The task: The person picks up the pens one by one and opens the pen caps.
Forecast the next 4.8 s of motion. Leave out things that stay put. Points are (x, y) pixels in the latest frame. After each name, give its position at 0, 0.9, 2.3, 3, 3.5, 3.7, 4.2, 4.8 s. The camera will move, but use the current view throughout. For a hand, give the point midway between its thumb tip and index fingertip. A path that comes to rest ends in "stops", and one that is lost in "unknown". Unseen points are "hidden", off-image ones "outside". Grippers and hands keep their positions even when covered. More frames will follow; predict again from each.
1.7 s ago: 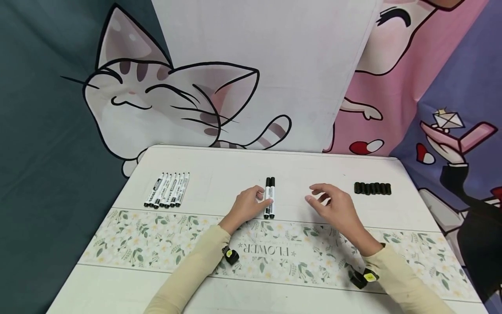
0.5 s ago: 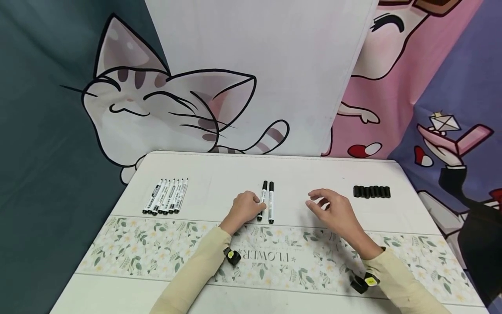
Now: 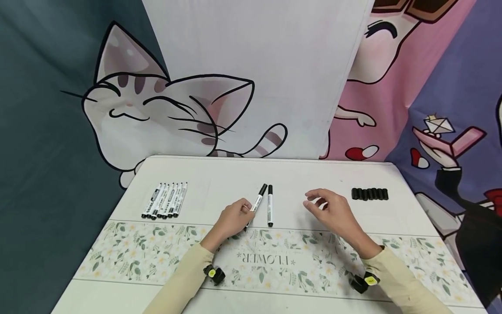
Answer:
white marker pen: (256, 207) (257, 215) (255, 221) (257, 224) (254, 222) (250, 220) (229, 206) (193, 187)
black pen cap: (263, 189) (277, 206) (276, 213) (276, 216) (277, 214) (279, 211) (292, 202) (303, 199)
left hand: (253, 212) (255, 218) (258, 224) (259, 226) (256, 224) (252, 223) (230, 209) (189, 191)
right hand: (305, 200) (285, 204) (274, 215) (274, 218) (276, 218) (279, 214) (293, 206) (304, 202)

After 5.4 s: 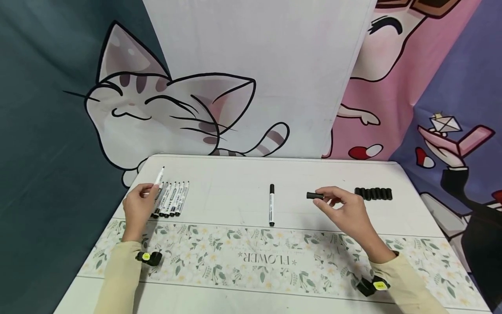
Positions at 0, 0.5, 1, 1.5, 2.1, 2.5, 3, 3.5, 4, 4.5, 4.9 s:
white marker pen: (156, 184) (151, 189) (151, 193) (150, 194) (147, 198) stops
black pen cap: (315, 195) (325, 193) (334, 190) (343, 188) (366, 183) (379, 176) (393, 175) (396, 184) (392, 192) stops
left hand: (153, 186) (145, 193) (145, 196) (145, 198) (141, 195) (148, 188) (172, 188) (189, 191) (206, 194) (225, 193) (248, 195)
right hand: (317, 198) (327, 196) (337, 193) (348, 190) (371, 185) (387, 177) (400, 179) (400, 188) (400, 195) (404, 186) (380, 176)

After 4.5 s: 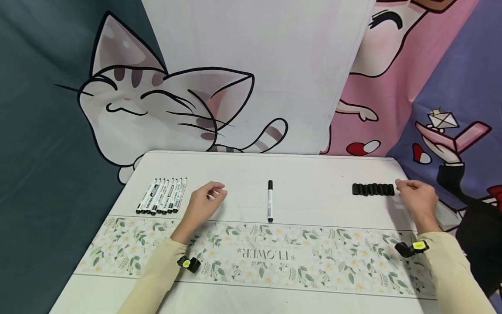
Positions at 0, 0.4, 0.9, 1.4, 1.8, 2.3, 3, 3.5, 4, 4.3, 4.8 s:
white marker pen: (270, 205) (270, 205) (270, 205) (270, 205) (270, 204) (269, 204) (256, 199) (250, 203) (251, 213) (253, 214) (256, 211)
black pen cap: (270, 185) (270, 185) (270, 185) (270, 185) (270, 185) (274, 186) (271, 185) (268, 188) (273, 202) (275, 204) (279, 200)
left hand: (224, 190) (247, 192) (265, 196) (271, 200) (271, 201) (268, 203) (255, 202) (251, 204) (254, 214) (256, 214) (261, 213)
right hand: (401, 182) (378, 172) (336, 180) (309, 191) (302, 193) (303, 194) (298, 192) (290, 193) (276, 202) (274, 206) (277, 202)

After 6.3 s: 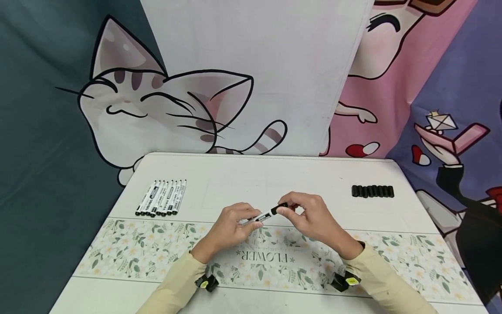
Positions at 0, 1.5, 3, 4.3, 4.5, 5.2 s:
white marker pen: (260, 218) (261, 219) (261, 222) (235, 200) (227, 197) (180, 184)
black pen cap: (278, 208) (280, 210) (279, 212) (304, 191) (308, 190) (323, 193)
left hand: (263, 222) (265, 223) (265, 226) (236, 205) (227, 201) (180, 186)
right hand: (277, 211) (278, 212) (278, 214) (307, 193) (311, 192) (326, 194)

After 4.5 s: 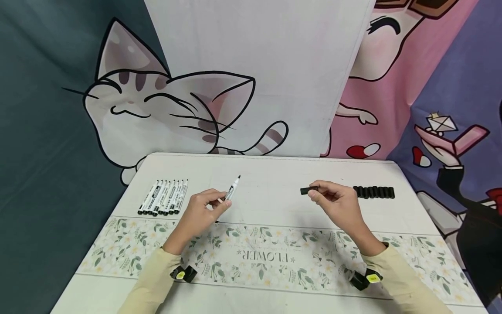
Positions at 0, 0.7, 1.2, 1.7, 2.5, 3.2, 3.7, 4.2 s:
white marker pen: (228, 196) (183, 184) (154, 182) (142, 185) (145, 195) (145, 195) (145, 195) hidden
black pen cap: (308, 190) (324, 193) (328, 196) (335, 196) (353, 190) (373, 181) (391, 174) (403, 180)
left hand: (229, 200) (182, 185) (152, 183) (137, 187) (139, 194) (136, 195) (135, 189) (153, 188)
right hand: (311, 192) (326, 194) (331, 196) (339, 197) (357, 191) (376, 183) (395, 177) (405, 182)

